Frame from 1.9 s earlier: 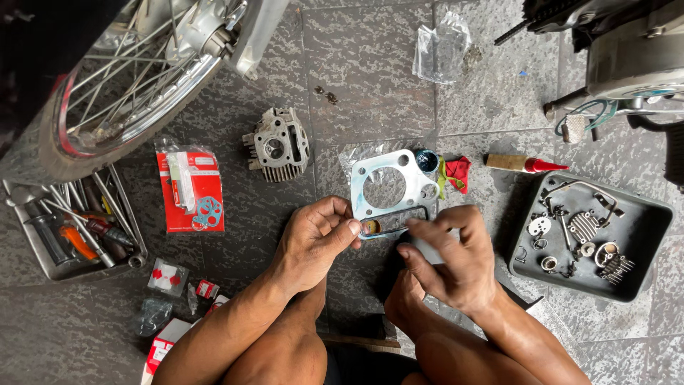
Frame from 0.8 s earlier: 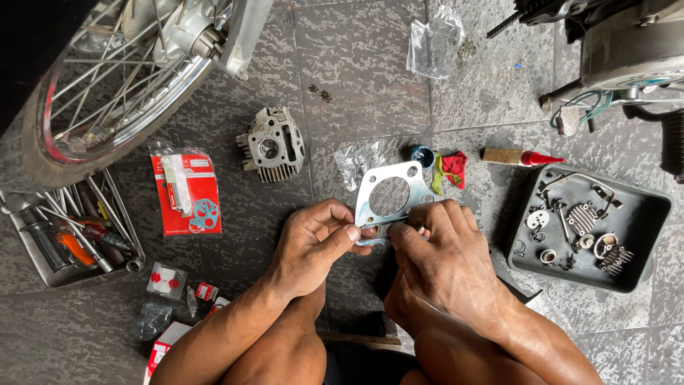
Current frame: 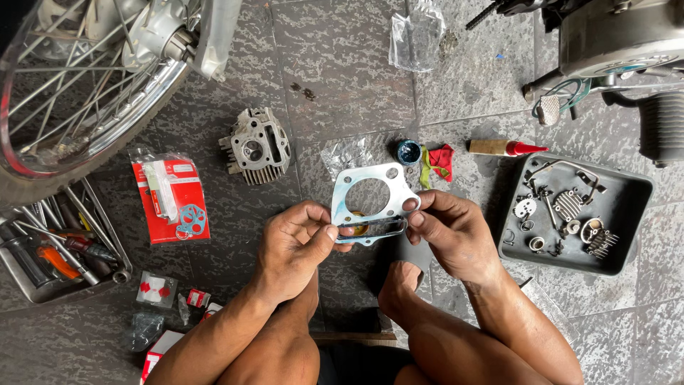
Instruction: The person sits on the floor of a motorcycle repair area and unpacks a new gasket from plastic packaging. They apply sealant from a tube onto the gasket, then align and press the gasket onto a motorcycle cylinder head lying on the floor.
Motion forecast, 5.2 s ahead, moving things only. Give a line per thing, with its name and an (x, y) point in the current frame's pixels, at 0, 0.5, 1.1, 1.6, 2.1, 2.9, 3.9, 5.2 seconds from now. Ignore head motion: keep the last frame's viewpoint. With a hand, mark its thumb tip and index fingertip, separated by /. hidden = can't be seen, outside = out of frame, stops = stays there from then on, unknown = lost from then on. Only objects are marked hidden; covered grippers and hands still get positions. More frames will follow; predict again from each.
silver metal cylinder head gasket: (373, 203) (377, 206) (373, 202) (374, 200) (377, 203) (328, 229) (315, 218) (364, 223)
left hand: (334, 228)/(336, 228) (336, 234)/(340, 232) (338, 231)/(339, 231) (343, 236)/(341, 238) (342, 242)/(339, 243) (290, 222)/(353, 188) (252, 210)/(331, 172) (360, 283)/(350, 176)
right hand: (416, 218)/(407, 210) (410, 222)/(406, 215) (410, 218)/(404, 211) (407, 227)/(407, 228) (407, 229)/(410, 234) (373, 241)/(372, 240) (398, 171)/(411, 153) (369, 278)/(401, 164)

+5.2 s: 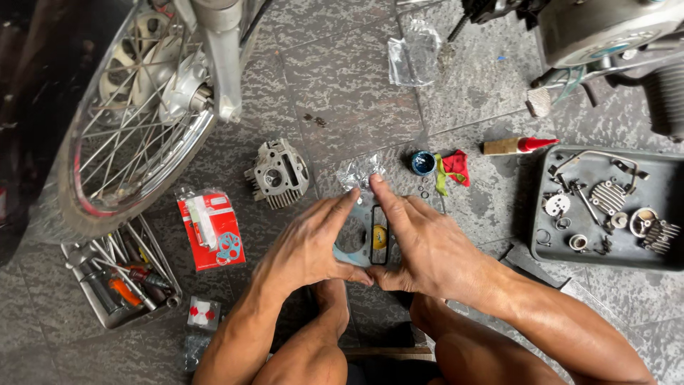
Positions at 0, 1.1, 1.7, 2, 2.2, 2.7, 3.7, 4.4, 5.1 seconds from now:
silver metal cylinder head gasket: (363, 229) (336, 216) (342, 202) (343, 206) (332, 201) (335, 201) (336, 206) (338, 208) (340, 214)
left hand: (368, 286)/(349, 188) (283, 243)/(359, 182) (299, 232)/(360, 178) (293, 227)/(357, 178) (282, 219)/(349, 174) (291, 237)/(348, 174) (287, 241)/(352, 176) (285, 236)/(354, 180) (301, 249)/(358, 179)
right hand: (373, 280)/(387, 169) (390, 274)/(360, 208) (355, 310)/(332, 235) (355, 298)/(334, 224) (351, 299)/(333, 232) (333, 307)/(322, 224) (339, 299)/(329, 212) (337, 301)/(315, 222) (336, 271)/(349, 169)

